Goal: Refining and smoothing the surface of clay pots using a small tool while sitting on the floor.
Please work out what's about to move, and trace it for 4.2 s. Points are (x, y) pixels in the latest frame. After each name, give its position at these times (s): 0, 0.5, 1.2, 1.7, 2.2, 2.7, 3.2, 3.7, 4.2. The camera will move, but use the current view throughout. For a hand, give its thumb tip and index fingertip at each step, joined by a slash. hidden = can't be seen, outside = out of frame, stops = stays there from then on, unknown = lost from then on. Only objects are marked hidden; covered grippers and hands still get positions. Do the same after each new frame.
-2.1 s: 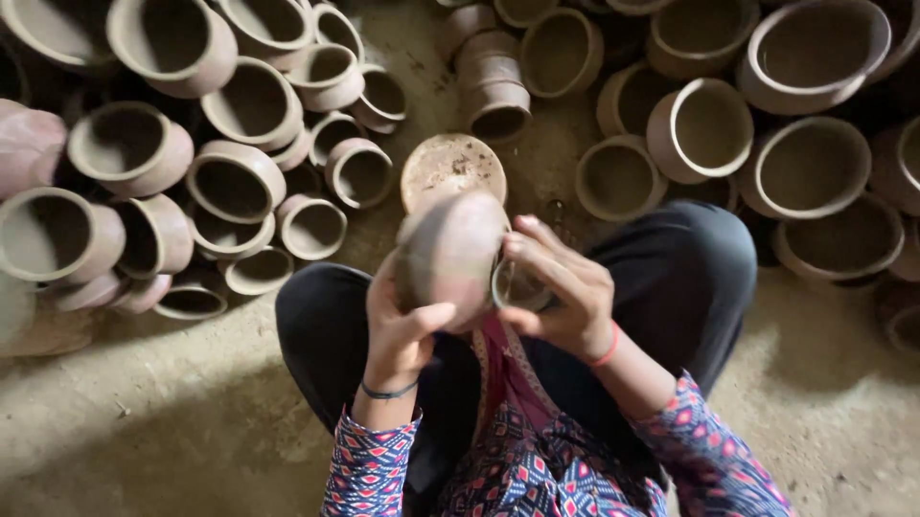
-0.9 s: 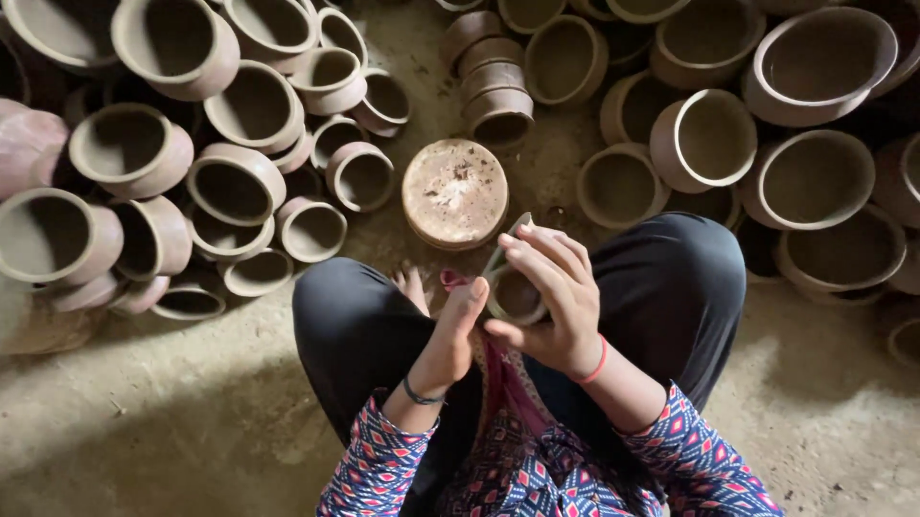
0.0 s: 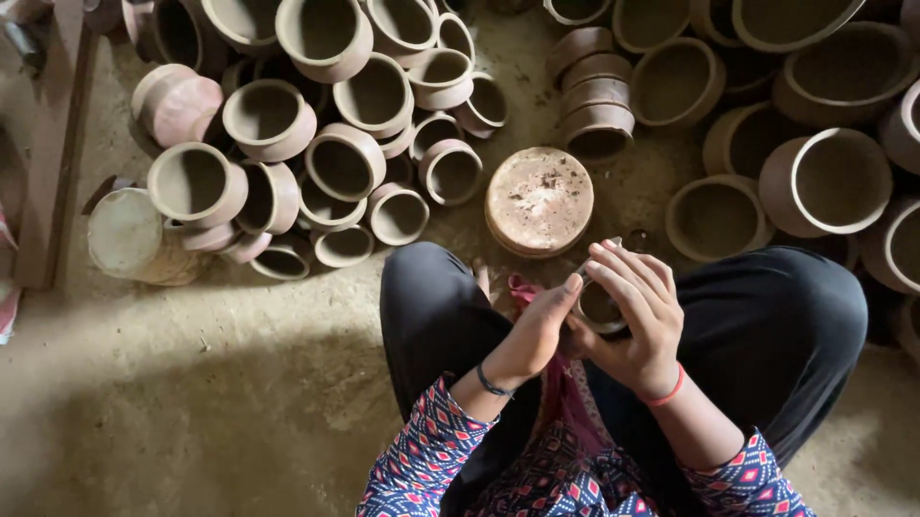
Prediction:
small pinkish-brown clay pot: (592, 304) (601, 310) (602, 311) (602, 310) (602, 307) (600, 294) (599, 297) (571, 275) (560, 267)
metal ring scraping tool: (602, 304) (611, 304) (614, 301) (614, 300) (618, 306) (613, 326) (603, 321) (642, 323) (580, 307)
left hand: (572, 279)/(607, 264) (574, 280)/(609, 301) (578, 272)/(619, 272) (579, 273)/(617, 269) (581, 279)/(620, 267) (606, 380)/(611, 308) (601, 361)/(607, 302) (571, 330)/(569, 276) (576, 333)/(562, 297)
right hand: (567, 307)/(593, 261) (580, 303)/(603, 262) (574, 305)/(604, 257) (576, 306)/(605, 257) (582, 306)/(610, 262) (584, 361)/(619, 278) (569, 335)/(602, 279) (607, 339)/(627, 278) (559, 336)/(580, 268)

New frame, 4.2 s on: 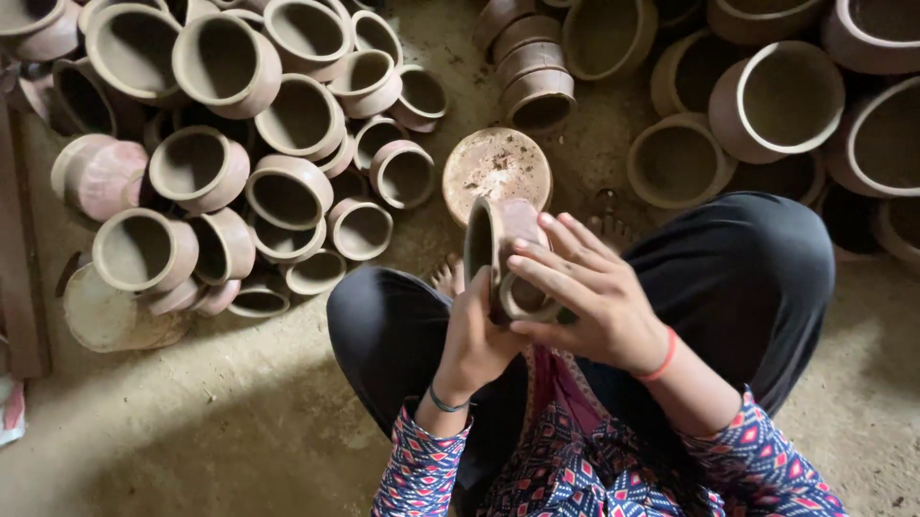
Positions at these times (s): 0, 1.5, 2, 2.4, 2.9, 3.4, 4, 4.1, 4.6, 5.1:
small pinkish-brown clay pot: (506, 256) (516, 271) (490, 257) (477, 272) (481, 274) (491, 277) (498, 276) (510, 283) (508, 277) (514, 277)
metal ring scraping tool: (529, 293) (589, 316) (599, 265) (554, 280) (542, 313) (553, 320) (548, 274) (575, 240) (596, 233) (552, 303)
left hand: (541, 316)/(520, 284) (451, 281)/(491, 243) (459, 270)/(477, 249) (452, 264)/(477, 248) (467, 292)/(482, 261) (482, 327)/(508, 265) (518, 345)/(536, 270) (483, 321)/(527, 267) (514, 285)/(514, 256) (461, 257)/(491, 237)
right hand: (518, 326)/(517, 256) (565, 357)/(599, 273) (658, 251)/(578, 239) (545, 308)/(537, 248) (514, 324)/(535, 281) (523, 329)/(552, 288) (535, 280)/(545, 243) (567, 241)/(562, 217) (578, 256)/(609, 188) (532, 311)/(546, 270)

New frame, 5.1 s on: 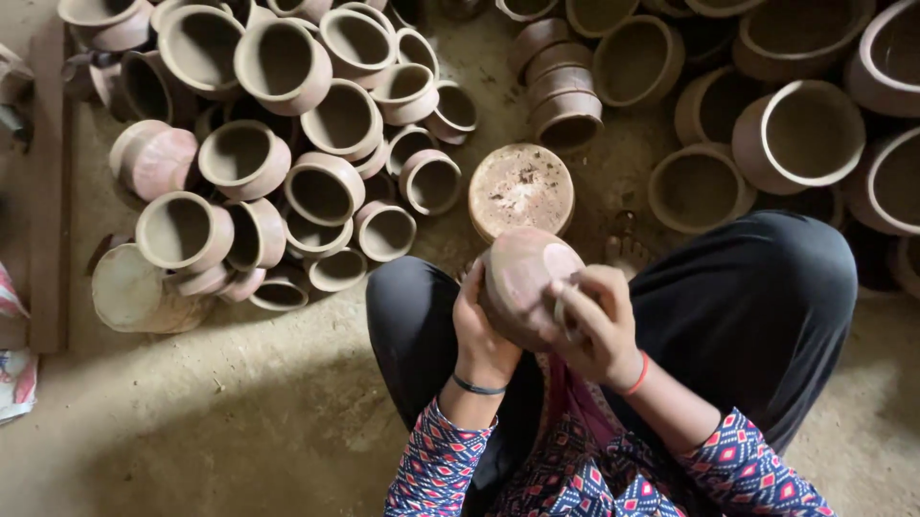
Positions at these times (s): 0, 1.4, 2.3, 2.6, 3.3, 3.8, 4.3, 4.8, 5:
small pinkish-brown clay pot: (529, 287) (538, 287) (606, 306) (592, 292) (572, 273) (601, 290) (556, 283) (568, 283) (595, 288)
metal ring scraping tool: (566, 314) (570, 285) hidden hidden hidden hidden hidden hidden hidden
left hand: (477, 265)/(508, 248) (521, 263)/(542, 253) (612, 363)/(596, 348) (584, 289)/(586, 299) (545, 273)/(567, 272) (613, 324)/(603, 324) (536, 259)/(564, 256) (528, 277)/(568, 264) (592, 302)/(595, 318)
right hand: (546, 322)/(562, 282) (556, 283)/(563, 253) (609, 251)/(578, 240) (618, 243)/(624, 211) (593, 267)/(578, 235) (632, 232)/(600, 219) (570, 289)/(568, 261) (577, 287)/(561, 265) (629, 241)/(604, 215)

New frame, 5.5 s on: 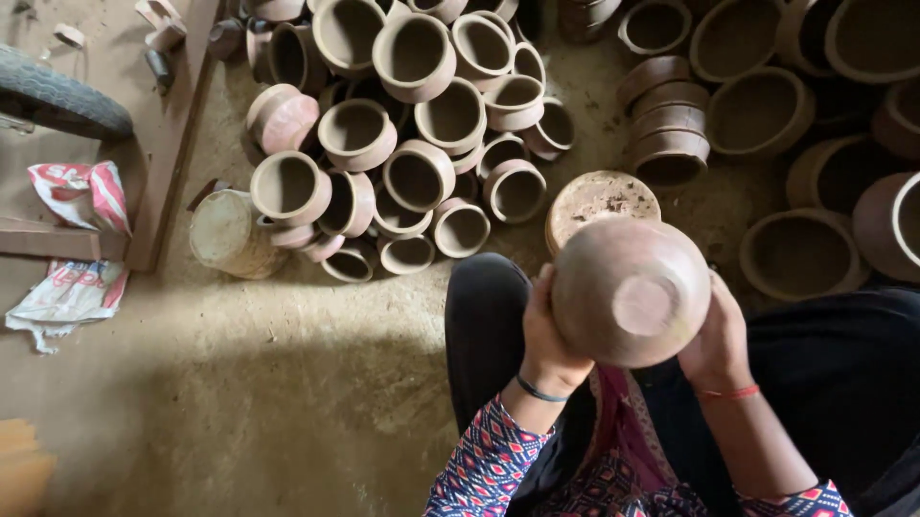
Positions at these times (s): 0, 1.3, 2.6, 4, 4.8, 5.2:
small pinkish-brown clay pot: (630, 292) (585, 279) (585, 319) (636, 335) (615, 336) (616, 337)
metal ring scraping tool: hidden (650, 337) (628, 352) hidden (626, 340) (625, 340)
left hand: (549, 268)/(592, 256) (520, 271)/(561, 252) (560, 291)/(596, 289) (641, 359)/(655, 349) (582, 315)/(610, 308) (582, 317)/(614, 313)
right hand: (704, 276)/(680, 255) (615, 349)/(642, 292) (600, 348)/(633, 317) (662, 326)/(640, 300) (593, 346)/(622, 300) (592, 347)/(620, 303)

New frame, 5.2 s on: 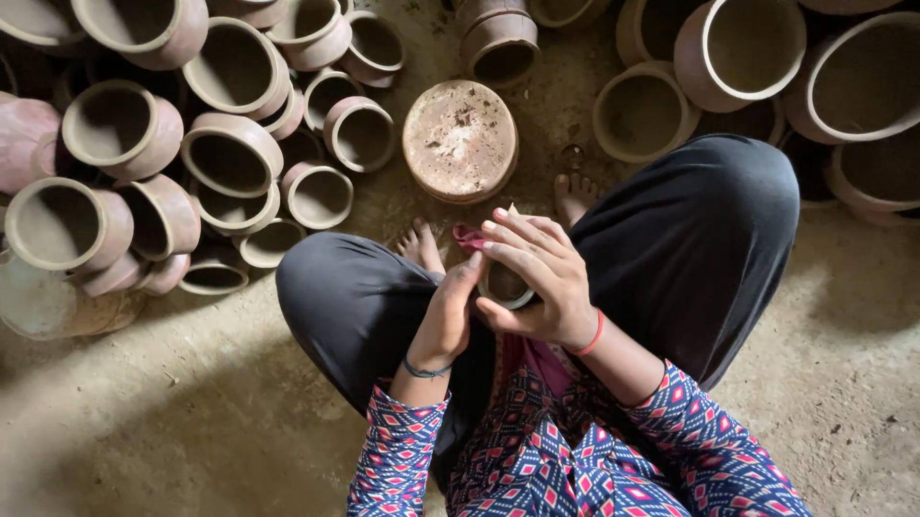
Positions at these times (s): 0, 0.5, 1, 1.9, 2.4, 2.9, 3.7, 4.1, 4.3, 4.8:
small pinkish-brown clay pot: (503, 273) (502, 274) (500, 278) (538, 261) (524, 268) (509, 274) (512, 289) (538, 277) (524, 282) (506, 281)
metal ring scraping tool: (506, 281) (505, 281) (500, 284) (565, 195) (570, 247) (527, 244) (515, 338) (554, 204) (543, 226) (497, 370)
left hand: (467, 259)/(504, 239) (469, 257)/(503, 237) (462, 254)/(498, 231) (531, 292)/(542, 288) (480, 257)/(520, 264) (492, 284)/(534, 259) (456, 265)/(514, 245) (545, 290)/(559, 267) (520, 274)/(539, 262) (444, 240)/(516, 238)
right hand: (476, 299)/(488, 243) (473, 298)/(487, 242) (474, 307)/(484, 244) (591, 192)/(543, 194) (581, 257)/(574, 198) (517, 255)/(527, 216) (491, 344)/(505, 298) (571, 187)/(538, 198) (571, 209)/(540, 195) (479, 390)/(477, 325)

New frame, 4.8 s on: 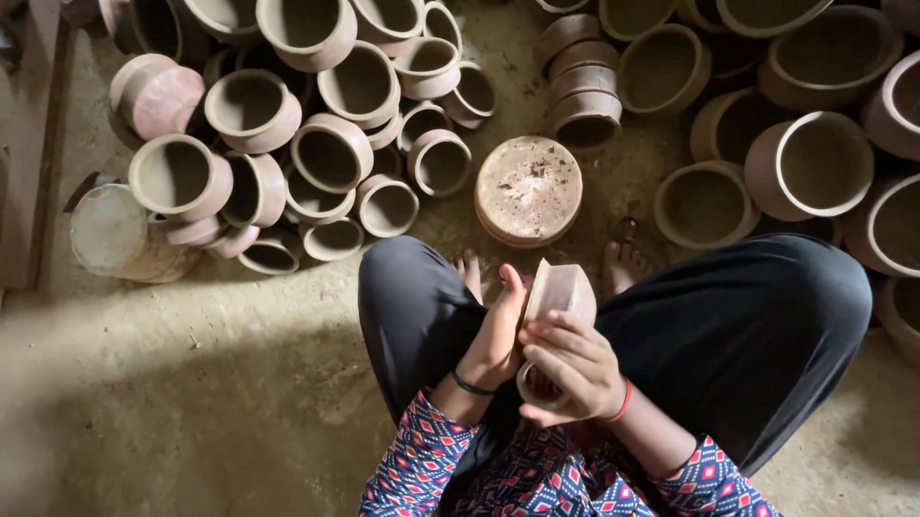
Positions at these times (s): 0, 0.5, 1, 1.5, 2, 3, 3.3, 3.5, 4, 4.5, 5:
small pinkish-brown clay pot: (558, 313) (562, 321) (581, 322) (583, 324) (580, 315) (581, 324) (574, 318) (572, 319) (566, 324) (575, 321) (570, 314)
metal ring scraping tool: (543, 383) (572, 348) (589, 305) (601, 276) (613, 318) (630, 285) (584, 325) (575, 327) (581, 325) (601, 270) (627, 290)
left hand: (505, 270)/(565, 284) (514, 281)/(551, 284) (533, 284)/(589, 301) (573, 340)/(581, 329) (547, 311)/(577, 308) (563, 330)/(575, 338) (542, 310)/(572, 317) (541, 307)/(572, 316) (533, 306)/(560, 311) (568, 334)/(563, 346) (544, 308)/(545, 326)
right hand: (521, 400)/(534, 339) (541, 376)/(557, 313) (630, 271)/(588, 273) (629, 279)/(586, 277) (613, 318)/(630, 269) (652, 281)/(628, 260) (555, 344)/(586, 286) (540, 345)/(577, 290) (549, 329)/(575, 290) (635, 267)/(605, 256) (633, 309)/(620, 265)

